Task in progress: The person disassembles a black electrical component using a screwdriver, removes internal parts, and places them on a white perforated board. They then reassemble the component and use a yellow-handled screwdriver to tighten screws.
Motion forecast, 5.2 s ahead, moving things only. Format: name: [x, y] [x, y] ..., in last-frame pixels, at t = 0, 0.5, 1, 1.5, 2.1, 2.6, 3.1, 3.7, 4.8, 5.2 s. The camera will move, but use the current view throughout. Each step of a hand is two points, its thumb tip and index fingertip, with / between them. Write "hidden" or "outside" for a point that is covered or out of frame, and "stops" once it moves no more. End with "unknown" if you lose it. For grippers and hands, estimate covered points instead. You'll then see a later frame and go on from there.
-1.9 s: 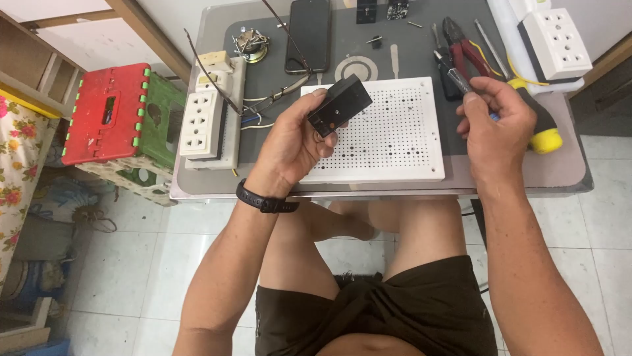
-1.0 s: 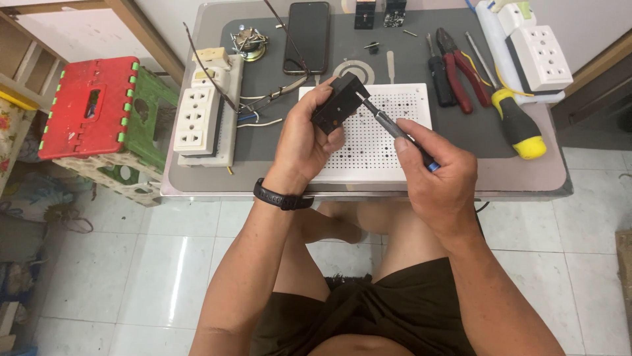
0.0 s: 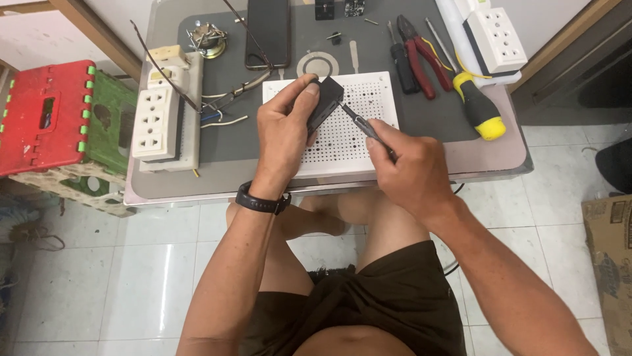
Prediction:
black circuit breaker cover with label: [322, 101] [321, 98] [319, 97] [314, 89] [319, 95] [321, 97] [320, 98] [327, 96] [343, 36] [346, 16]
black circuit breaker base with metal contacts: [328, 109] [327, 106] [326, 105] [324, 104] [330, 104] [332, 106] [330, 107] [333, 107] [348, 47] [350, 27]
slim precision screwdriver with blue cap: [368, 131] [375, 120] [373, 114] [366, 104] [373, 111] [371, 119] [372, 119] [378, 117] [374, 55] [373, 36]
left hand: [314, 90]/[316, 77] [310, 84]/[313, 73] [297, 81]/[312, 69] [317, 92]/[309, 71] [325, 132]/[320, 63] [323, 131]/[326, 70] [323, 130]/[325, 69] [317, 95]/[322, 72] [342, 26]/[345, 15] [339, 12]/outside
right hand: [371, 140]/[365, 120] [371, 118]/[368, 117] [377, 104]/[372, 138] [369, 116]/[376, 119] [379, 117]/[376, 120] [375, 127]/[376, 142] [377, 127]/[384, 139] [377, 128]/[396, 131] [384, 57]/[401, 86] [377, 38]/[401, 59]

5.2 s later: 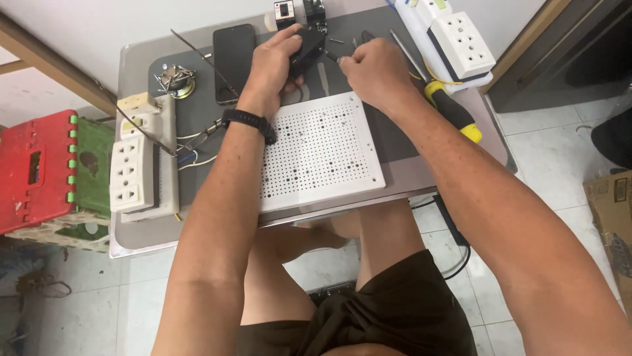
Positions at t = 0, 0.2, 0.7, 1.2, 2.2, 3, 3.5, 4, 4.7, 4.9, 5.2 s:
black circuit breaker cover with label: [307, 43] [315, 41] [303, 29] [271, 107] [288, 109] [288, 111] [282, 111] [280, 107] [281, 104] [280, 102] [278, 98]
black circuit breaker base with metal contacts: [313, 52] [319, 50] [308, 39] [280, 114] [297, 118] [298, 118] [292, 118] [291, 114] [298, 110] [298, 107] [295, 104]
slim precision screwdriver with blue cap: [337, 59] [348, 62] [369, 56] [317, 167] [303, 163] [308, 161] [293, 155] [301, 154] [307, 156] [323, 164] [321, 157]
left hand: [299, 41]/[303, 25] [310, 37]/[310, 21] [300, 24]/[289, 8] [260, 93]/[282, 96] [278, 99]/[283, 80] [277, 100]/[283, 81] [269, 99]/[273, 80] [262, 95]/[277, 81] [298, 122]/[288, 81] [300, 120]/[286, 77] [299, 114]/[277, 74]
right hand: [342, 59]/[368, 79] [352, 72]/[357, 69] [382, 67]/[390, 79] [315, 172]/[309, 165] [312, 167]/[340, 194] [313, 158]/[318, 183] [297, 161]/[311, 180] [303, 161]/[321, 181] [308, 160]/[327, 183] [318, 151]/[321, 182] [316, 146]/[316, 172]

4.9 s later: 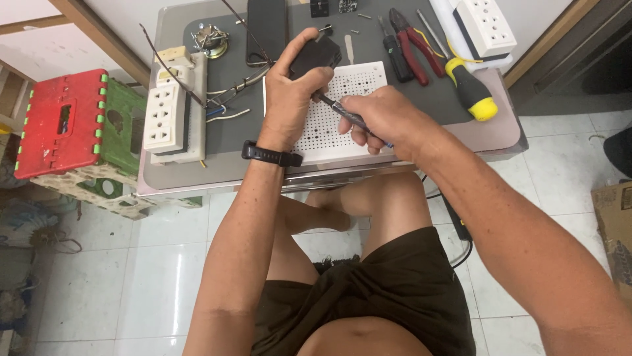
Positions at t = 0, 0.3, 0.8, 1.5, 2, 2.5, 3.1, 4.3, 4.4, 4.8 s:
black circuit breaker cover with label: [313, 55] [310, 53] [309, 51] outside outside outside outside outside stops
black circuit breaker base with metal contacts: [329, 62] [326, 61] [324, 58] outside [376, 7] outside outside stops
slim precision screwdriver with blue cap: [348, 115] [347, 109] [329, 98] [382, 32] [379, 49] [384, 34] [381, 22] [381, 25] [373, 19] [378, 23]
left hand: [330, 74]/[321, 33] [328, 71]/[312, 31] [326, 66]/[310, 28] outside [370, 19]/outside outside outside outside outside outside
right hand: [344, 102]/[344, 132] [342, 98]/[340, 124] [329, 100]/[342, 113] [380, 41]/[387, 30] [382, 53]/[393, 63] [389, 38]/[385, 37] [392, 25]/[384, 30] [374, 30]/[382, 20] [378, 18]/[392, 57] [393, 18]/[378, 22]

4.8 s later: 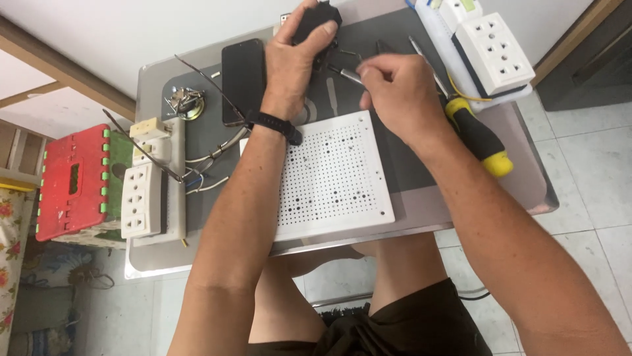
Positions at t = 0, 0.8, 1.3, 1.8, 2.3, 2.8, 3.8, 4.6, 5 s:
black circuit breaker cover with label: [315, 22] [320, 25] [285, 151] [286, 185] [277, 186] [280, 182] [288, 203] [276, 203] [264, 203]
black circuit breaker base with metal contacts: [325, 43] [328, 33] [291, 161] [291, 198] [283, 199] [289, 191] [288, 216] [281, 217] [270, 216]
slim precision screwdriver with blue cap: [353, 77] [371, 83] [348, 76] [345, 71] [364, 135] [359, 132] stops
small black plastic toggle lever: hidden hidden hidden hidden [280, 184] [283, 180] [287, 199] [274, 190] [261, 187]
left hand: [334, 28]/[320, 3] [340, 40]/[324, 13] [297, 177]/[292, 128] [305, 211]/[281, 156] [278, 216]/[230, 163] [286, 207]/[255, 164] [293, 228]/[277, 188] [281, 223]/[257, 191] [265, 219]/[242, 191]
right hand: [369, 72]/[353, 74] [371, 91]/[365, 73] [344, 90]/[362, 100] [317, 80]/[329, 73] [356, 147]/[348, 132] [317, 188]/[320, 161] [302, 224]/[290, 187] [294, 237]/[283, 181] [287, 221]/[273, 180]

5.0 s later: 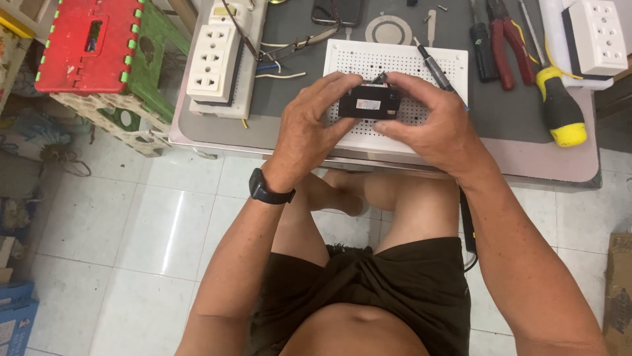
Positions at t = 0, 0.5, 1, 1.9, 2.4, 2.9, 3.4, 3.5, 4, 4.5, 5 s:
black circuit breaker cover with label: [369, 99] [370, 100] [381, 97] [395, 93] [398, 90] [401, 88] [398, 47] [366, 28] [312, 35] [332, 9] [399, 20]
black circuit breaker base with metal contacts: [369, 114] [369, 112] [377, 111] [388, 109] [392, 107] [395, 107] [390, 103] [391, 102] [415, 101] stops
small black plastic toggle lever: [378, 79] [376, 79] [377, 91] [384, 91] [385, 88] [387, 85] [323, 85] [310, 85] stops
left hand: [358, 119]/[361, 76] [364, 119]/[362, 75] [369, 119]/[378, 81] [384, 107]/[431, 65] [387, 105]/[429, 52] [392, 105]/[423, 52] [385, 64]/[397, 18] [361, 26]/outside [295, 14]/[305, 28] outside [375, 22]/[413, 0]
right hand: [382, 125]/[387, 78] [381, 124]/[388, 79] [388, 124]/[395, 73] [403, 122]/[410, 54] [404, 120]/[416, 51] [402, 121]/[418, 47] [406, 114]/[430, 36] [407, 114]/[427, 40] [427, 116]/[444, 52] [462, 145]/[486, 105] [428, 232]/[421, 227]

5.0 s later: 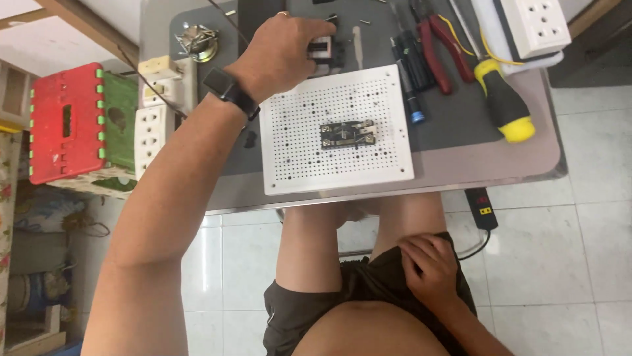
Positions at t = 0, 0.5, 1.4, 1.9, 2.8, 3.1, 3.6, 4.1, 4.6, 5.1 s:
black circuit breaker cover with label: [324, 49] [316, 48] [316, 48] [316, 48] [316, 48] [316, 48] [316, 48] [324, 47] [321, 63] [331, 96]
black circuit breaker base with metal contacts: [349, 133] [349, 133] [336, 134] [336, 134] [337, 130] [330, 132] [338, 128] stops
left hand: [299, 60]/[331, 28] [345, 161]/[346, 106] [314, 151]/[312, 106] [308, 154]/[298, 122] [326, 162]/[308, 110] [346, 171]/[310, 115] [331, 151]/[321, 94] [301, 65]/[329, 31] [306, 85]/[315, 45] [296, 126]/[306, 57]
right hand: [406, 246]/[398, 243] [433, 206]/[433, 198] [369, 142]/[356, 111] [366, 140]/[351, 104] [349, 153]/[359, 110] [361, 152]/[355, 113] [460, 153]/[460, 131] [405, 233]/[400, 227] [421, 174]/[425, 158] [356, 102]/[341, 62]

